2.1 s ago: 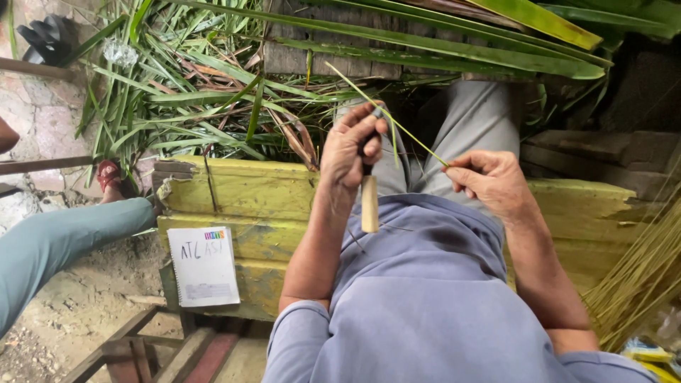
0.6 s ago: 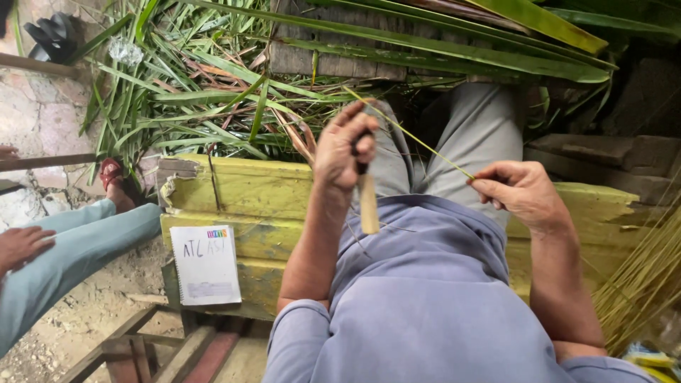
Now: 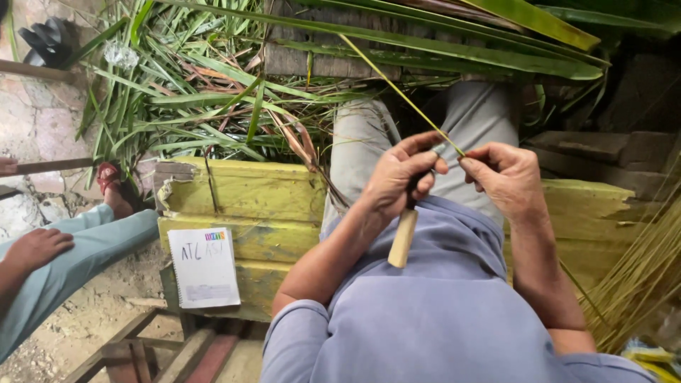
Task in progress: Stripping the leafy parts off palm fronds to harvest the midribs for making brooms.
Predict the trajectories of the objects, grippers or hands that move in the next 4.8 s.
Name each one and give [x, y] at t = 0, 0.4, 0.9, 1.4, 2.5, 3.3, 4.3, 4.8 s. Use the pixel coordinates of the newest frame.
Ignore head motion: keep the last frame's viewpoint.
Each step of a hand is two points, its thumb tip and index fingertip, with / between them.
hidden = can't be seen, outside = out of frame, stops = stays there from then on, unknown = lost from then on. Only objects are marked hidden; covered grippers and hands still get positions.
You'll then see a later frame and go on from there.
knife with wooden handle: [410, 207] [385, 181] [363, 170] [398, 192] [409, 205] [351, 167] [394, 197] [334, 166]
thin green palm midrib: [452, 147] [452, 158] [459, 147] [453, 159] [495, 76] [323, 103] [341, 86] [347, 107]
left hand: [430, 153]/[433, 132] [392, 127]/[394, 108] [360, 109]/[355, 90] [411, 141]/[409, 121] [429, 155]/[437, 125] [341, 113]/[346, 104] [407, 149]/[407, 133] [329, 109]/[330, 97]
right hand: [462, 162]/[465, 155] [470, 179]/[471, 172] [484, 173]/[478, 173] [471, 180]/[471, 176] [572, 100]/[574, 103] [460, 165]/[453, 161] [441, 163]/[436, 158] [478, 178]/[470, 172]

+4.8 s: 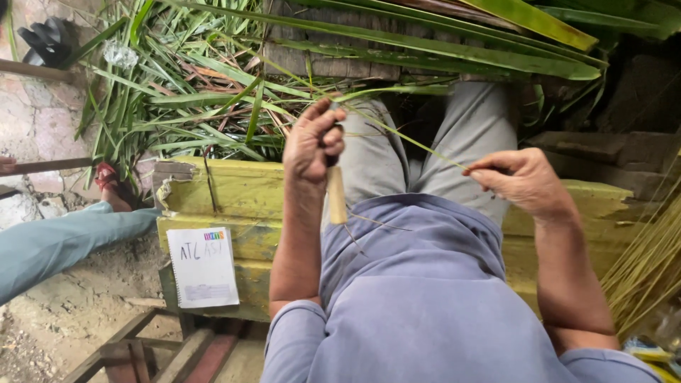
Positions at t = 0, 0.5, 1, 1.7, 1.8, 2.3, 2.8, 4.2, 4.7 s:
knife with wooden handle: [333, 166] [333, 165] [400, 199] [385, 186] [375, 179] [311, 149] [402, 199] [357, 168] [323, 154]
thin green palm midrib: [346, 106] [361, 82] [341, 84] [344, 81] [344, 87] [364, 123] [334, 84] [349, 109] [361, 122]
left hand: [328, 109]/[329, 97] [320, 111]/[318, 107] [412, 154]/[414, 136] [394, 141]/[395, 124] [381, 134]/[381, 117] [295, 102]/[293, 92] [411, 154]/[415, 140] [352, 121]/[347, 108] [308, 107]/[304, 96]
right hand: [478, 178]/[469, 172] [486, 161]/[478, 157] [442, 160]/[443, 151] [440, 165]/[437, 161] [443, 169]/[440, 165] [489, 185]/[485, 175] [447, 160]/[444, 154] [451, 186]/[449, 182] [488, 198]/[482, 194]

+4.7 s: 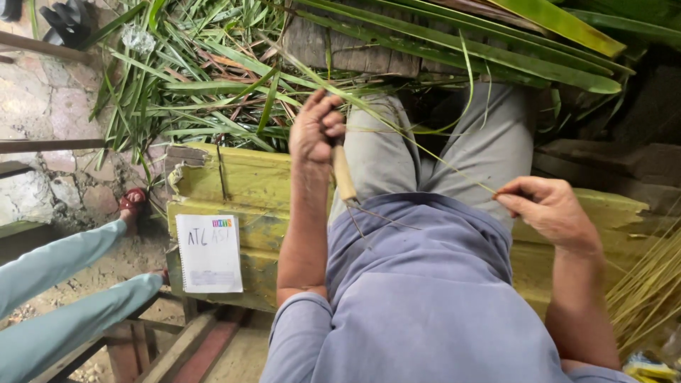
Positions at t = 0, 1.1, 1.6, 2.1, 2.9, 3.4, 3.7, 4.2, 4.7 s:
knife with wooden handle: [337, 147] [395, 189] [371, 171] [323, 150] [401, 190] [359, 164] [293, 141] [399, 184] [387, 187]
thin green palm midrib: [378, 117] [402, 126] [400, 127] [416, 144] [409, 128] [419, 136] [447, 145] [411, 122] [405, 114]
left hand: [325, 99]/[321, 87] [402, 142]/[405, 126] [368, 122]/[368, 110] [305, 98]/[302, 84] [408, 143]/[411, 126] [349, 113]/[348, 99] [263, 100]/[256, 89] [405, 134]/[405, 113] [394, 132]/[391, 107]
right hand: [503, 202]/[497, 197] [483, 185]/[475, 184] [502, 202]/[494, 200] [551, 215]/[541, 210] [490, 183]/[485, 177] [537, 201]/[533, 190] [584, 205]/[580, 196] [472, 166]/[468, 162] [471, 163]/[470, 158]

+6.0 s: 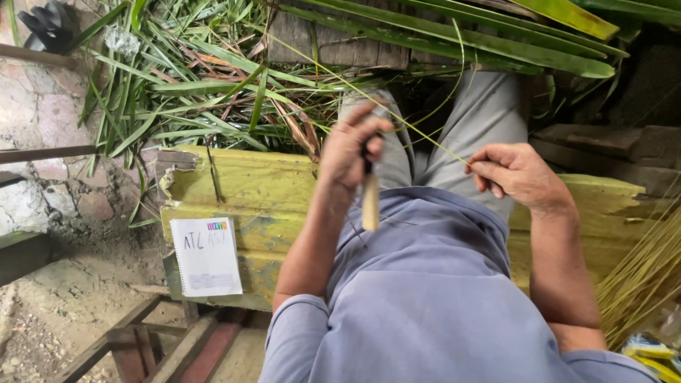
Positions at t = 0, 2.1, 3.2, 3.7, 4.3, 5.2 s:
knife with wooden handle: [369, 172] [99, 281] [345, 176] [347, 174] [353, 160] [266, 133]
yellow-green palm leaflet with midrib: [550, 7] [550, 7] outside outside [349, 71] [281, 85]
left hand: [373, 121]/[373, 102] [21, 273]/[23, 273] [345, 133]/[353, 123] [348, 132]/[355, 123] [354, 111]/[352, 86] [230, 87]/[229, 69]
right hand: [476, 169]/[468, 172] [519, 8]/[518, 2] outside outside [484, 108]/[471, 104] [496, 138]/[486, 141]

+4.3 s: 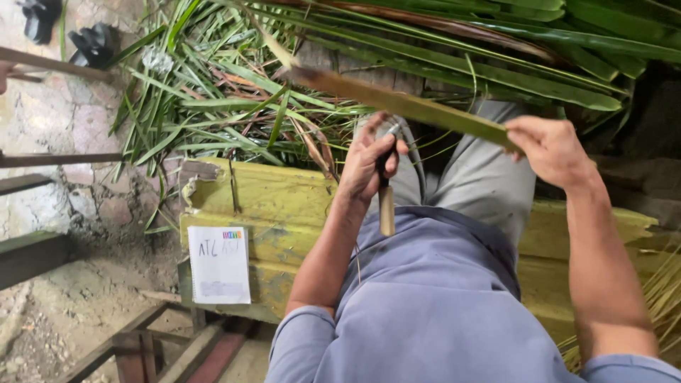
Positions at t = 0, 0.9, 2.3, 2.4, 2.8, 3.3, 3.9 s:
knife with wooden handle: [384, 183] [299, 153] [403, 190] [403, 191] [402, 192] [400, 189] [398, 183]
yellow-green palm leaflet with midrib: [383, 100] [315, 111] [327, 73] [330, 73] [337, 74] [341, 76] [344, 79]
left hand: [389, 138]/[387, 114] [271, 110]/[270, 94] [411, 143]/[410, 135] [411, 143]/[410, 135] [410, 144]/[410, 137] [408, 141]/[407, 134] [406, 142]/[399, 135]
right hand: [513, 139]/[500, 135] [523, 168]/[513, 170] [439, 147]/[430, 146] [439, 145]/[430, 145] [439, 145]/[430, 144] [432, 149]/[417, 147] [442, 151]/[427, 144]

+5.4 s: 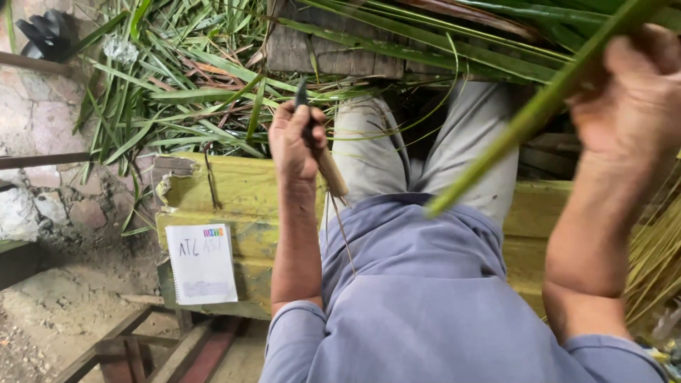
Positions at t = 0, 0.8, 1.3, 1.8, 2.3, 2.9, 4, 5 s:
knife with wooden handle: [317, 146] [368, 153] [307, 129] [284, 156] [394, 164] [400, 201] [407, 199] [382, 173]
yellow-green palm leaflet with midrib: [564, 85] [489, 87] [537, 106] [547, 55] [385, 75] [393, 75] [391, 77] [383, 83]
curled green and brown leaf strip: hidden [361, 70] [266, 89] [236, 101] stops
left hand: [300, 106]/[296, 103] [370, 107]/[367, 102] [281, 89]/[280, 86] [252, 107]/[253, 106] [407, 111]/[417, 104] [425, 153]/[431, 132] [431, 152]/[436, 135] [393, 119]/[397, 101]
right hand: [616, 42]/[638, 30] [480, 86]/[488, 80] [555, 101]/[539, 105] [549, 109]/[543, 104] [448, 148]/[443, 136] [463, 149]/[454, 144] [454, 155]/[453, 150] [466, 182]/[464, 176]

